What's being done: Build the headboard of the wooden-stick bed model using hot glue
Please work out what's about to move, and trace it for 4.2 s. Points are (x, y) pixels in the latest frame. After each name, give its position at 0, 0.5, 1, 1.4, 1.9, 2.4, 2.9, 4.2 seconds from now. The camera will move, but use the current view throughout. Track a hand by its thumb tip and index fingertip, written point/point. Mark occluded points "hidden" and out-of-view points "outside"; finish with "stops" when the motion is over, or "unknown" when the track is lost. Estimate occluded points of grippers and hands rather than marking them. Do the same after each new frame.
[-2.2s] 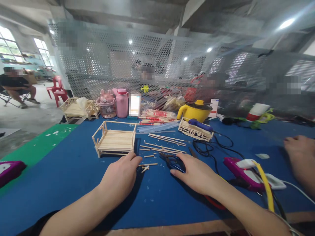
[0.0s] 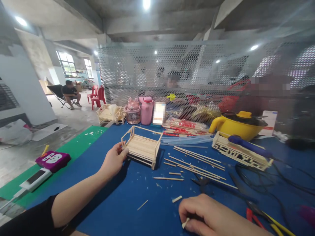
wooden-stick bed model: (142, 148) (138, 145) (135, 148) (141, 163) (159, 186) stops
short wooden stick piece: (186, 223) (163, 198) (161, 207) (160, 182) (158, 149) (144, 153) stops
left hand: (132, 148)/(129, 142) (124, 140)/(123, 137) (119, 140)/(117, 134) (127, 147)/(126, 139) (144, 162)/(145, 157) (143, 166)/(148, 158) (143, 154)/(147, 155) (145, 158)/(147, 154)
right hand: (186, 220)/(186, 228) (163, 196)/(162, 202) (162, 205)/(151, 196) (161, 184)/(154, 182) (165, 147)/(162, 149) (149, 153)/(151, 156) (147, 153)/(150, 156) (151, 153)/(152, 158)

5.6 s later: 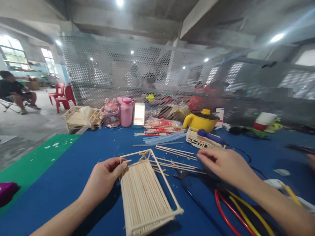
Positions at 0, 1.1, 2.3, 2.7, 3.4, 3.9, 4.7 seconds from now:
blue hot glue gun: (211, 136) (153, 128) (121, 141) (117, 145) (146, 148) (143, 151) (141, 151)
short wooden stick piece: (127, 161) (127, 159) hidden hidden (113, 158) (114, 161) hidden
left hand: (128, 161)/(129, 163) (127, 159)/(128, 160) (116, 153)/(112, 153) (116, 154)/(117, 161) (114, 156)/(115, 161) (115, 158)/(116, 163) (115, 158)/(116, 164)
right hand: (201, 153)/(198, 155) (141, 148)/(140, 139) (125, 155)/(122, 147) (123, 157)/(121, 152) (149, 153)/(154, 164) (144, 156)/(142, 151) (143, 156)/(143, 153)

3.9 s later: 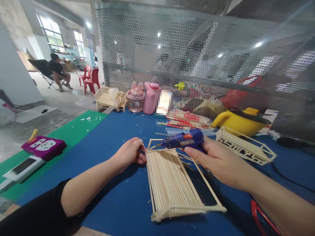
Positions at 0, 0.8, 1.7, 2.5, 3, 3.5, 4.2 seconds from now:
blue hot glue gun: (183, 140) (180, 140) (184, 139) (202, 139) (267, 120) (258, 127) (244, 138)
short wooden stick piece: (142, 144) hidden hidden hidden (138, 128) (159, 148) (157, 146)
left hand: (142, 141)/(144, 146) (143, 142)/(144, 147) (143, 142)/(144, 147) (144, 142)/(145, 147) (141, 130)/(139, 130) (155, 154)/(158, 152) (151, 143)/(152, 134)
right hand: (184, 145)/(176, 140) (181, 145)/(177, 143) (183, 145)/(179, 144) (199, 145)/(192, 146) (272, 121)/(268, 129) unknown

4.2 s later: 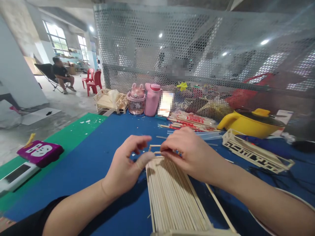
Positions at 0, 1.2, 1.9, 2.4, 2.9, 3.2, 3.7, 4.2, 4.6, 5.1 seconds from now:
left hand: (150, 150)/(151, 141) (153, 151)/(147, 134) (153, 150)/(148, 137) (153, 151)/(148, 139) (153, 151)/(149, 141) (153, 152)/(149, 141) (152, 157)/(149, 141) (152, 149)/(145, 133) (153, 151)/(147, 136) (153, 152)/(148, 137)
right hand: (161, 151)/(163, 156) (162, 151)/(165, 157) (176, 145)/(174, 130) (169, 154)/(170, 159) (166, 153)/(168, 158) (165, 152)/(167, 158) (173, 151)/(172, 157) (218, 179)/(209, 173) (168, 158)/(161, 159) (173, 153)/(165, 151)

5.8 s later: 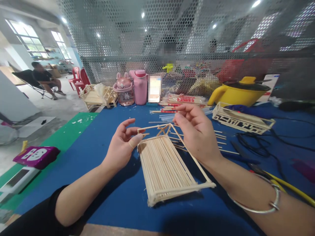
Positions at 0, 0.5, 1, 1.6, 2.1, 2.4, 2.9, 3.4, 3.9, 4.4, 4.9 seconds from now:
wooden-stick bed model: (165, 164) (166, 165) (167, 165) (167, 167) (168, 168) (168, 167) (168, 167) (168, 167) (168, 167) (166, 165) (158, 156)
short wooden stick piece: (146, 134) (146, 134) (146, 134) (146, 134) (144, 135) (145, 134) (144, 135) (145, 134) (145, 134) (146, 133) (142, 127)
left hand: (143, 134)/(136, 121) (145, 134)/(137, 121) (144, 135)/(139, 121) (143, 136)/(139, 121) (144, 137)/(139, 122) (142, 135)/(136, 122) (143, 135)/(137, 123) (143, 135)/(137, 122) (143, 135)/(137, 123) (144, 140)/(140, 127) (143, 135)/(141, 138)
right hand: (177, 114)/(176, 110) (174, 118)/(174, 113) (171, 123)/(168, 122) (158, 134)/(139, 114) (149, 132)/(137, 117) (151, 131)/(135, 119) (149, 130)/(131, 116) (148, 130)/(131, 111) (151, 126)/(137, 104) (210, 131)/(206, 127) (215, 150)/(210, 154)

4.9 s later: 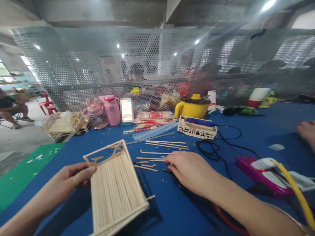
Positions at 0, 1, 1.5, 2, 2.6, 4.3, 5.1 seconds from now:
wooden-stick bed model: (116, 187) (108, 174) (111, 171) (109, 173) stops
blue-handled cutting pliers: (170, 172) (170, 172) (170, 172) (170, 172) (170, 172) (183, 192) (179, 184)
short wooden stick piece: (97, 158) (92, 153) stops
short wooden stick piece: hidden hidden (158, 195) outside outside (174, 235) hidden
left hand: (100, 165)/(101, 168) (94, 160)/(95, 164) (86, 162)/(89, 151) unknown
right hand: (171, 165)/(169, 170) (152, 204)/(152, 214) (163, 196)/(154, 196) outside (191, 189)/(191, 193) (186, 215)/(158, 183) (166, 198)/(167, 181)

